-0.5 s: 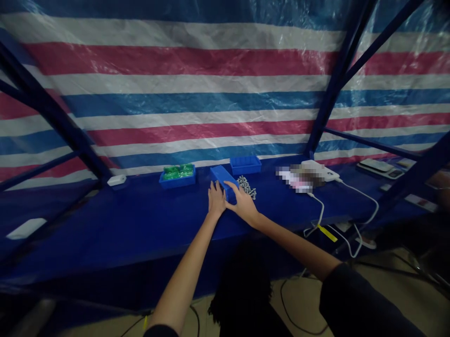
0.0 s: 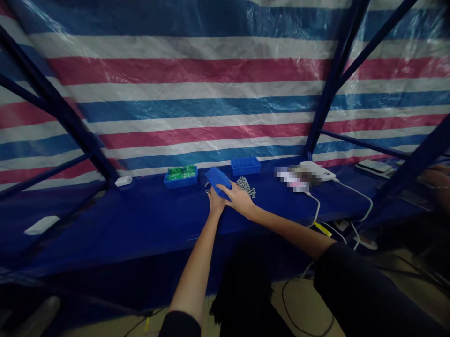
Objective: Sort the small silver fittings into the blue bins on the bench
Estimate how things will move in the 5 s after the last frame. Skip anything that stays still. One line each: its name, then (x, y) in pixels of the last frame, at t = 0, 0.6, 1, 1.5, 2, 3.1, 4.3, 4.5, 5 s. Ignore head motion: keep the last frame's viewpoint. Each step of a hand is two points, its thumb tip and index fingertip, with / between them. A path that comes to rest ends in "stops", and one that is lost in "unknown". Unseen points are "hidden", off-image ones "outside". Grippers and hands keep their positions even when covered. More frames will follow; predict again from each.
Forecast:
blue plastic bin: (219, 181) (224, 176) (217, 157) (214, 169) stops
blue plastic bin: (181, 178) (181, 178) (181, 178) (181, 178) (179, 179) (186, 193) (188, 172) (179, 181) (174, 169)
bunch of green plastic bags: (181, 172) (181, 172) (181, 172) (181, 172) (178, 174) (181, 189) (183, 200) stops
left hand: (227, 190)/(224, 185) (208, 184)/(203, 183) (217, 187)/(218, 183) (219, 183)/(219, 180) (199, 181)/(196, 173) (181, 194)/(174, 181) (174, 201)/(161, 191) (183, 197)/(188, 186) (182, 173)/(188, 173)
right hand: (225, 201)/(217, 185) (231, 194)/(225, 178) (223, 159)/(226, 146) (217, 163)/(217, 158) (219, 174)/(214, 172) (191, 184)/(194, 180) (195, 167)/(196, 160) (192, 165)/(191, 162) (241, 167)/(239, 165)

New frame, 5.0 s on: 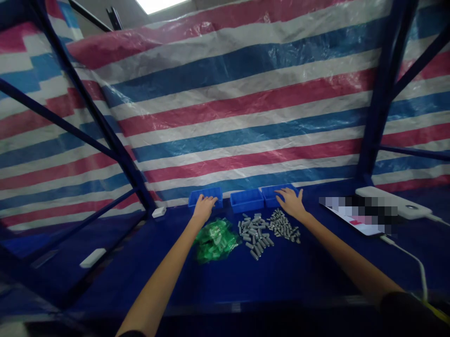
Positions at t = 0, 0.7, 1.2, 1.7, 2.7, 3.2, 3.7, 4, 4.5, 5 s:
left hand: (213, 205)/(219, 204) (233, 208)/(236, 199) (303, 234)/(300, 228) (274, 201)/(275, 204) (269, 200)/(270, 201) (270, 205)/(269, 205) (275, 217)/(276, 216) (274, 215)/(276, 210) (275, 203)/(271, 200) (269, 198)/(269, 199)
right hand: (277, 197)/(274, 194) (280, 198)/(279, 195) (281, 212)/(278, 211) (279, 210)/(277, 211) (271, 199)/(269, 199) (277, 193)/(273, 189) (275, 214)/(269, 208) (276, 212)/(271, 209) (275, 200)/(271, 198) (271, 201)/(267, 200)

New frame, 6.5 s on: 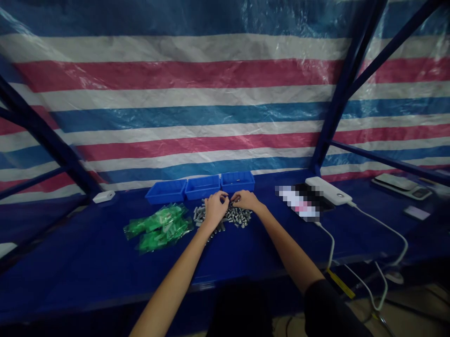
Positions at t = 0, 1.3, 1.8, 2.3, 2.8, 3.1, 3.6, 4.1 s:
left hand: (227, 198)/(228, 196) (224, 187)/(224, 187) (228, 194)/(229, 193) (235, 204)/(234, 206) (230, 192)/(228, 187) stops
right hand: (234, 205)/(231, 202) (229, 184)/(228, 184) (233, 194)/(232, 191) (237, 203)/(234, 200) (229, 189)/(227, 189) (229, 184)/(226, 189) (228, 185)/(226, 188) (231, 188)/(231, 191)

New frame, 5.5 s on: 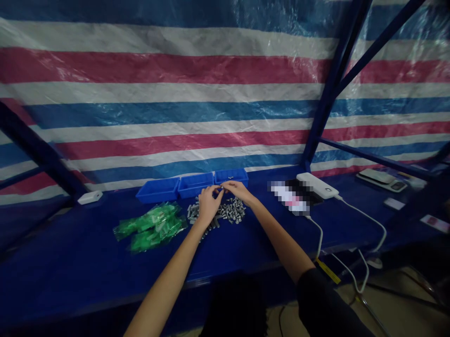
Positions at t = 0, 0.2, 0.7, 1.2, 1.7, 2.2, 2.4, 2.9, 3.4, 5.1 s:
left hand: (222, 191)/(221, 188) (222, 188)/(221, 187) (225, 192)/(225, 191) (230, 199)/(227, 201) (232, 205)/(231, 205) (222, 186)/(219, 184) (223, 186)/(221, 184) (223, 187)/(222, 186) (221, 189)/(220, 185) unknown
right hand: (224, 185)/(220, 186) (223, 185)/(220, 185) (228, 183)/(226, 185) (226, 194)/(225, 190) (230, 200)/(228, 199) (225, 183)/(223, 187) (224, 181)/(221, 186) (222, 183)/(221, 188) (227, 182)/(226, 176) (228, 197)/(226, 191)

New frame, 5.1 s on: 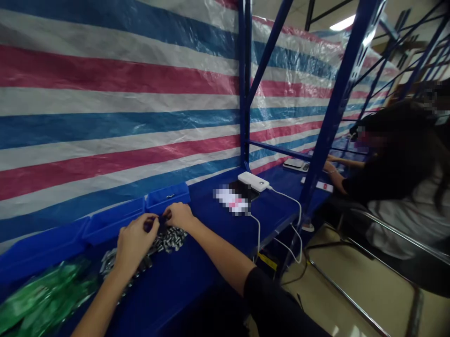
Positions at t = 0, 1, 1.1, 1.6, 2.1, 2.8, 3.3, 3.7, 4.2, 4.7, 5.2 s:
right hand: (166, 225)/(163, 218) (143, 217)/(145, 205) (143, 217)/(143, 212) (161, 204)/(161, 207) (167, 219)/(173, 215) (169, 230)/(174, 221) (165, 225)/(169, 219) (163, 222)/(165, 221) (163, 218)/(165, 212) (165, 222)/(162, 215) (168, 228)/(167, 224)

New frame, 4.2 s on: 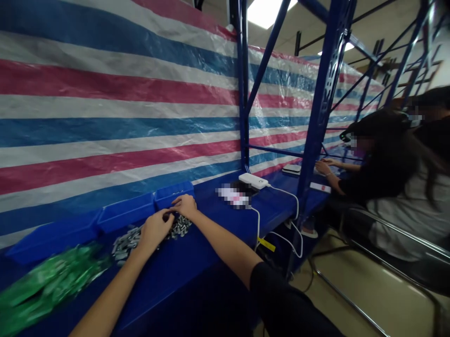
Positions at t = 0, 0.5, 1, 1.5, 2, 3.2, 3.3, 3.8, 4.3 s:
left hand: (171, 215)/(173, 212) (170, 214)/(172, 211) (167, 220)/(172, 214) (166, 221)/(172, 218) (168, 217)/(169, 212) (158, 214)/(161, 218) (158, 216)/(160, 220) (167, 222)/(169, 219) (165, 222)/(166, 219)
right hand: (169, 210)/(171, 206) (171, 214)/(168, 208) (173, 219)/(172, 217) (173, 216)/(172, 218) (173, 215)/(167, 210) (167, 203)/(172, 211) (169, 205)/(176, 211) (168, 209)/(176, 214) (170, 204)/(169, 202)

